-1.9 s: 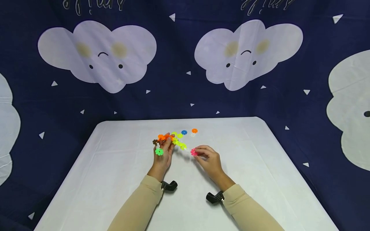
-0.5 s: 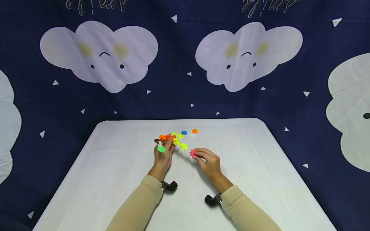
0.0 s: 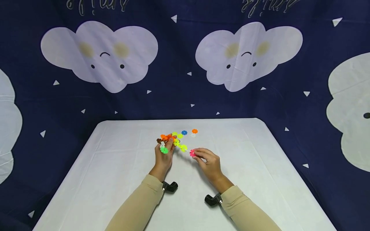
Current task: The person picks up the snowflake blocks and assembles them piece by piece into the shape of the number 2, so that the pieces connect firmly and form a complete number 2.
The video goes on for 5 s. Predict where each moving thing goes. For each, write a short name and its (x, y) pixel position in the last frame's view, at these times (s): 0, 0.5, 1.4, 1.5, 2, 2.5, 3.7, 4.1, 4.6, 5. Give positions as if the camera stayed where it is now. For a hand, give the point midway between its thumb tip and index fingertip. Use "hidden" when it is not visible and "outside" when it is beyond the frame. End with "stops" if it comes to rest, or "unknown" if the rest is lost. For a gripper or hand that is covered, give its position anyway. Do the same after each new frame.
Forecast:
multicolored snowflake block chain: (173, 137) (172, 138) (173, 137) (174, 137) (178, 135) (176, 136) (167, 132) stops
pink snowflake block: (193, 153) (191, 155) (192, 152) (193, 152) (194, 150) (193, 150) (182, 145) stops
left hand: (173, 137) (172, 137) (172, 137) (174, 138) (183, 142) (189, 147) (178, 140) stops
right hand: (194, 155) (192, 156) (193, 154) (194, 154) (196, 152) (194, 153) (181, 142) (179, 141) (186, 150) (188, 149)

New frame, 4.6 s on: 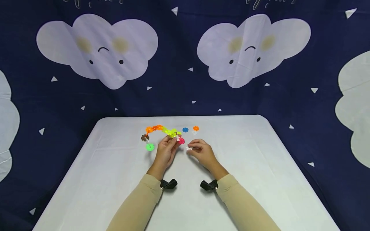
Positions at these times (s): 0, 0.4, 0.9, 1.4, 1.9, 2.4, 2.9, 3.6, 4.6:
multicolored snowflake block chain: (165, 130) (165, 130) (167, 131) (168, 130) (176, 125) (178, 125) (180, 124) (187, 124) (172, 124)
pink snowflake block: (182, 141) (182, 141) (184, 142) (185, 143) (186, 143) (187, 143) (188, 143) (187, 142) (173, 142)
white snowflake block: (189, 148) (189, 146) (188, 145) (187, 147) (186, 149) (188, 150) (189, 148) hidden (174, 148)
left hand: (176, 137) (177, 137) (179, 138) (181, 138) (182, 138) (187, 142) (189, 144) (187, 141) (173, 142)

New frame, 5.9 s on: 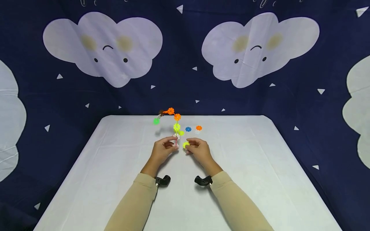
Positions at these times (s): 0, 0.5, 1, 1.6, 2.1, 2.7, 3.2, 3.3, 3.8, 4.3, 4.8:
multicolored snowflake block chain: (177, 124) (181, 126) (184, 128) (186, 130) (186, 130) (184, 128) (179, 126) (180, 126) (180, 126) (181, 127) (183, 128)
pink snowflake block: (176, 142) (180, 144) (181, 146) (183, 148) (183, 148) (181, 146) (179, 144) (179, 144) (180, 144) (181, 145) (182, 147)
white snowflake block: (197, 132) (197, 132) (197, 132) (197, 132) (197, 132) (197, 132) (197, 132) (197, 132) (197, 132) (197, 132) (202, 143)
left hand: (178, 143) (181, 145) (182, 146) (184, 149) (184, 148) (183, 146) (180, 145) (181, 145) (181, 145) stops
right hand: (185, 144) (186, 147) (186, 147) (186, 150) (186, 150) (185, 149) (195, 138) (198, 135) (197, 131) (198, 132) (202, 142)

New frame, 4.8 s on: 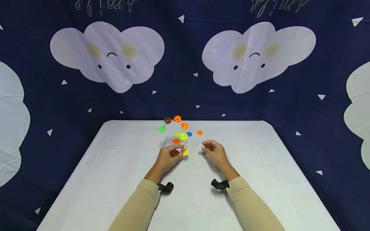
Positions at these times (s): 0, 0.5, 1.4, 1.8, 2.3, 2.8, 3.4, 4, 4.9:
multicolored snowflake block chain: (184, 133) (189, 135) (189, 136) (190, 136) (190, 136) (190, 136) (191, 136) (191, 136) (182, 130)
white snowflake block: hidden hidden hidden hidden hidden hidden (182, 157) (181, 156) (175, 151)
white snowflake block: (203, 147) (195, 152) (195, 153) (195, 153) (193, 154) (193, 154) (192, 154) (192, 154) (185, 146)
right hand: (202, 147) (196, 152) (197, 153) (196, 153) (195, 154) (194, 155) (195, 154) (194, 154) (186, 142)

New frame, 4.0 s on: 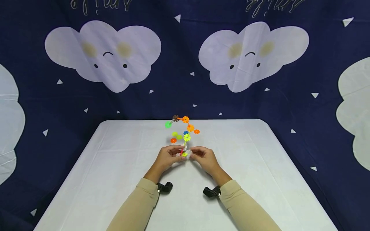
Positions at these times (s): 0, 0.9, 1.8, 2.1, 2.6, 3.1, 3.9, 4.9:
multicolored snowflake block chain: (188, 135) (179, 129) (181, 130) (183, 131) (184, 132) (187, 135) (187, 134) (181, 129)
pink snowflake block: (182, 152) (175, 147) (177, 148) (178, 148) (179, 149) (179, 150) (179, 150) (175, 146)
white snowflake block: (179, 155) (172, 150) (174, 151) (175, 151) (175, 152) hidden hidden (173, 149)
yellow snowflake block: (184, 155) (179, 148) (180, 149) (181, 150) (181, 151) (182, 152) (182, 152) (178, 148)
white snowflake block: (189, 153) (182, 145) (183, 145) (184, 146) (185, 148) (187, 150) (186, 150) (182, 145)
yellow snowflake block: (179, 137) hidden (192, 145) (193, 146) (191, 147) (192, 149) (191, 149) (187, 144)
left hand: (185, 153) (179, 146) (181, 148) (182, 149) (182, 150) (183, 152) (183, 151) (179, 147)
right hand: (191, 152) (183, 141) (191, 145) (194, 145) (193, 146) (193, 150) (192, 150) (192, 145)

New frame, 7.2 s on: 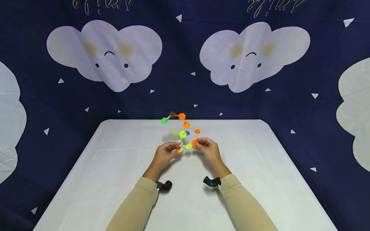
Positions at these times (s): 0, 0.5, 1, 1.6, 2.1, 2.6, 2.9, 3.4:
red-orange snowflake block: (195, 143) (194, 145) (194, 145) (193, 146) (188, 139) (189, 140) stops
orange snowflake block: (197, 132) (197, 132) (197, 132) (197, 132) (197, 132) (198, 138) stops

